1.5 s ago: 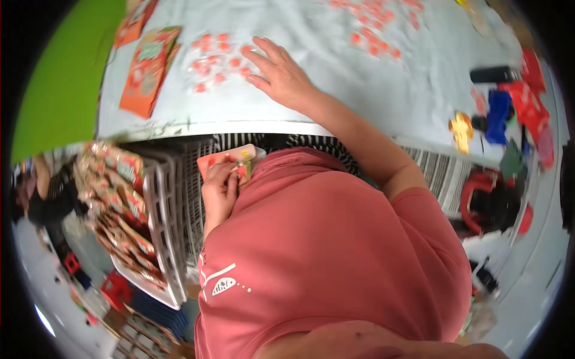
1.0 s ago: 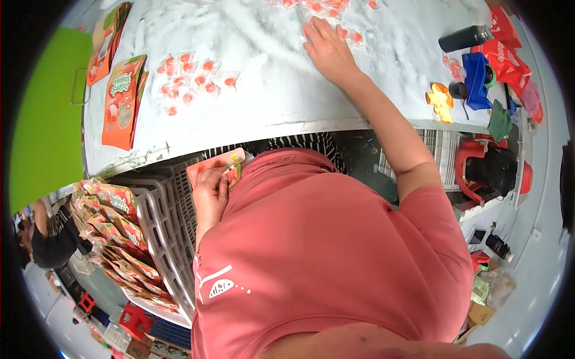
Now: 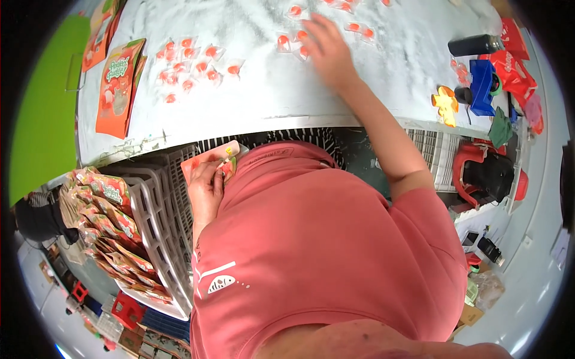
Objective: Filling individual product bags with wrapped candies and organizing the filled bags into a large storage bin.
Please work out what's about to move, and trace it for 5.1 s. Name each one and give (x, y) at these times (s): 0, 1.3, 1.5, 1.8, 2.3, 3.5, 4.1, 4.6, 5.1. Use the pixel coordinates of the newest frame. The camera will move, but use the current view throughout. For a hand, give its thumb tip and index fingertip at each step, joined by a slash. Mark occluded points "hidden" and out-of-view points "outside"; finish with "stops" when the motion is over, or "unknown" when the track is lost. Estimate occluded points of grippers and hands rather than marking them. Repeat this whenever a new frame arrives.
orange Peeled Fudge pouch: (216, 161) (214, 164) (207, 166) (200, 170) (177, 151) (219, 96) (215, 95) (145, 156) (147, 159)
small handful of wrapped red candies: (296, 39) (255, 58) (236, 68) (212, 71) (221, 60) (231, 48) hidden hidden hidden
left hand: (218, 170)/(218, 164) (213, 172)/(214, 162) (204, 177)/(204, 168) (190, 181)/(187, 174) (168, 162)/(161, 154) (210, 90)/(207, 80) (205, 94)/(199, 84) (143, 179)/(135, 174) (148, 179)/(139, 176)
right hand: (304, 41)/(303, 25) (270, 59)/(271, 30) (234, 80)/(228, 38) (214, 87)/(199, 56) (218, 68)/(216, 59) (230, 4)/(214, 19) (218, 23)/(206, 7) (182, 90)/(160, 56) (178, 85)/(168, 77)

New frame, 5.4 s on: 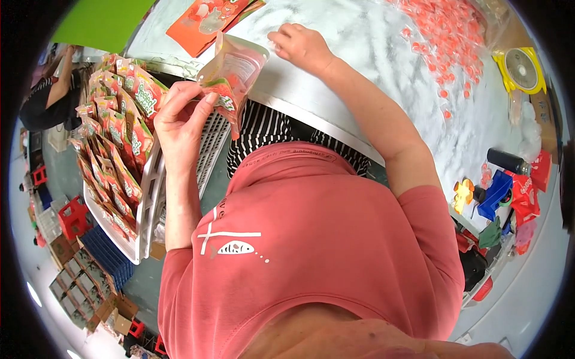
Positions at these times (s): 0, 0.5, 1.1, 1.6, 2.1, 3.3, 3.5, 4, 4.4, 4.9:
orange Peeled Fudge pouch: (230, 81) (297, 64) (346, 59) (348, 65) (352, 64) (346, 96) (343, 99) (336, 82) (335, 78) (346, 98)
larger handful of wrapped red candies: (282, 44) (372, 25) (411, 43) (400, 39) (387, 50) hidden hidden hidden hidden hidden
left hand: (215, 98)/(210, 88) (285, 58)/(284, 45) (342, 48)/(342, 38) (345, 54)/(348, 45) (341, 56)/(345, 45) (339, 73)/(348, 67) (338, 81)/(347, 72) (321, 64)/(332, 60) (302, 62)/(311, 53) (317, 77)/(322, 67)
right hand: (279, 47)/(274, 38) outside (396, 25)/(400, 25) (395, 27)/(390, 18) outside (356, 126)/(372, 108) (351, 145)/(368, 122) (354, 121)/(363, 96) (390, 131)/(395, 89) (389, 108)/(395, 87)

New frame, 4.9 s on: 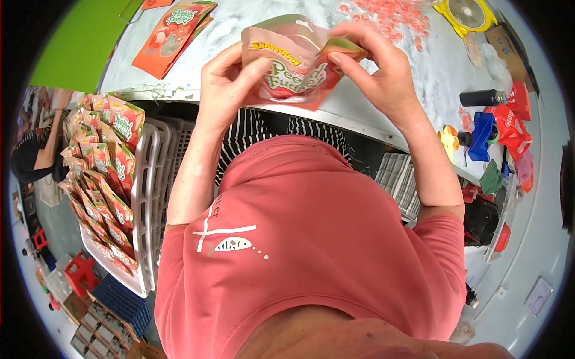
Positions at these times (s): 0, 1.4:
orange Peeled Fudge pouch: (292, 66) (249, 61)
left hand: (262, 56)/(266, 49) (220, 41)/(220, 37)
right hand: (333, 63)/(331, 42) (355, 48)/(347, 44)

